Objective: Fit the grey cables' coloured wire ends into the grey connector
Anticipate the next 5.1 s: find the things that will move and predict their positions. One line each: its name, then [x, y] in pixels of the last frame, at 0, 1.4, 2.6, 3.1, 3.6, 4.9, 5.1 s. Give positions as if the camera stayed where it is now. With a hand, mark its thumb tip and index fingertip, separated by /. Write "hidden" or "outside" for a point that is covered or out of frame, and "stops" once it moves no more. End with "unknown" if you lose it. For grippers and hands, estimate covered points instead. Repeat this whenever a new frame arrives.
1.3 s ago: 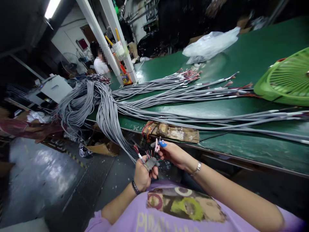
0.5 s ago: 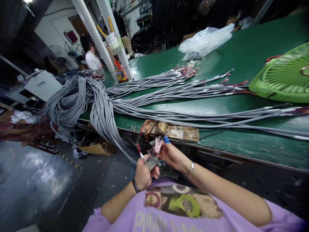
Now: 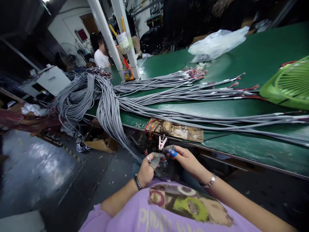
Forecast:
grey cable with coloured wire ends: [149, 159] [153, 158] [155, 158] [155, 157] [154, 160] [157, 156] [156, 156]
left hand: [160, 158]/[164, 159] [157, 158]/[160, 165] [159, 160]/[159, 166] [158, 159]/[157, 164] [159, 161]/[159, 167] [161, 154]/[161, 159] [162, 155]/[161, 159]
right hand: [169, 151]/[167, 155] [160, 161]/[162, 164] [158, 157]/[162, 160] [160, 157]/[162, 160] [156, 157]/[157, 159] [165, 137]/[161, 143] [165, 136]/[161, 142]

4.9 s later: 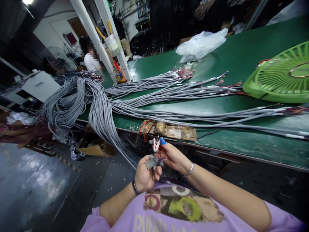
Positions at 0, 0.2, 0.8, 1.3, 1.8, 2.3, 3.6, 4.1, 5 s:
left hand: [157, 157]/[157, 162] [157, 157]/[157, 162] [156, 159]/[156, 166] [156, 157]/[156, 164] [156, 158]/[156, 166] [155, 158]/[155, 164] [156, 161]/[157, 167] [156, 162]/[158, 170] [156, 156]/[158, 163]
right hand: [159, 139]/[156, 145] [159, 138]/[156, 144] [159, 141]/[155, 147] [157, 140]/[154, 143] [161, 138]/[154, 144] [158, 142]/[155, 145] [161, 153]/[158, 158] [156, 160]/[159, 162] [160, 138]/[154, 146]

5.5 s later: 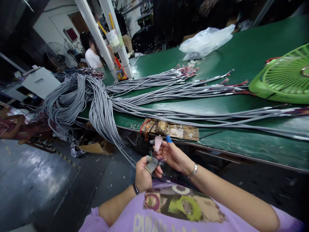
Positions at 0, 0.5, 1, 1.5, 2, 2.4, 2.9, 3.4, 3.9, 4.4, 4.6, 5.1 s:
grey cable with coloured wire ends: [152, 158] [153, 156] [152, 157] [155, 164] [154, 160] [150, 159] [148, 160] [144, 157] [145, 159] [147, 160] stops
left hand: [156, 158]/[157, 164] [157, 157]/[159, 163] [157, 157]/[158, 165] [167, 168]/[164, 171] [162, 163]/[162, 167] [155, 161]/[158, 165] [152, 160]/[154, 165] [147, 157]/[150, 161] [149, 159]/[151, 164] [152, 161]/[155, 166] [156, 164]/[158, 168] [153, 163]/[154, 167]
right hand: [164, 137]/[157, 145] [162, 138]/[158, 146] [163, 138]/[156, 145] [158, 162]/[161, 165] [160, 159]/[162, 162] [156, 158]/[157, 161] [154, 157]/[157, 160] [153, 160]/[157, 163] [158, 157]/[158, 161] [155, 159]/[157, 162] [154, 158]/[157, 162] [158, 153]/[159, 160]

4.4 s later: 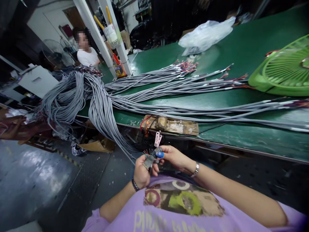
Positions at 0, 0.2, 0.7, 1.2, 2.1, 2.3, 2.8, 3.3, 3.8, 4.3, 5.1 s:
grey cable with coloured wire ends: [148, 155] [151, 157] [150, 156] [151, 158] [149, 155] [151, 150] [153, 150] [152, 153] [151, 149] [152, 152] [153, 156]
left hand: [153, 156]/[156, 161] [157, 158]/[159, 163] [154, 158]/[155, 162] [158, 160]/[158, 166] [153, 157]/[155, 161] [156, 154]/[157, 158] [159, 152]/[160, 156] [158, 155]/[159, 160] [156, 151]/[158, 155] [157, 154]/[158, 159] [159, 158]/[160, 162]
right hand: [156, 154]/[158, 157] [155, 153]/[157, 157] [159, 149]/[159, 155] [153, 156]/[153, 157] [164, 138]/[161, 147] [160, 137]/[158, 143] [160, 131]/[154, 137] [162, 133]/[157, 140] [159, 134]/[157, 140] [162, 138]/[158, 146] [159, 154]/[159, 155]

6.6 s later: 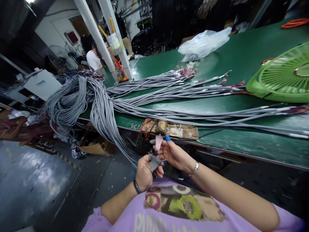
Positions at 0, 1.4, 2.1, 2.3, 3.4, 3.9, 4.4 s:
left hand: [158, 158]/[159, 163] [158, 162]/[159, 166] [158, 159]/[159, 163] [159, 162]/[159, 167] [151, 158]/[153, 164] [155, 155]/[158, 162] [158, 153]/[160, 159]
right hand: [162, 136]/[158, 145] [159, 155]/[162, 159] [160, 159]/[162, 161] [156, 157]/[158, 160] [154, 154]/[156, 158] [160, 142]/[159, 149] [160, 136]/[156, 143]

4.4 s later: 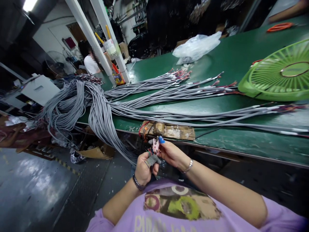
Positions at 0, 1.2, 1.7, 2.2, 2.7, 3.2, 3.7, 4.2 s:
grey cable with coloured wire ends: [151, 153] [149, 156] [150, 156] [150, 157] [150, 157] [151, 156] [132, 167] [132, 169]
left hand: [156, 155]/[158, 161] [153, 156]/[156, 161] [153, 156]/[156, 161] [153, 158]/[157, 162] [154, 159]/[156, 162] [155, 159]/[157, 163] [145, 161]/[145, 156] [128, 118]/[130, 110]
right hand: [158, 138]/[154, 145] [158, 139]/[152, 143] [157, 140]/[154, 143] [160, 137]/[153, 143] [159, 140]/[155, 145] [160, 139]/[155, 145] [175, 151]/[172, 154] [195, 131]/[197, 135]

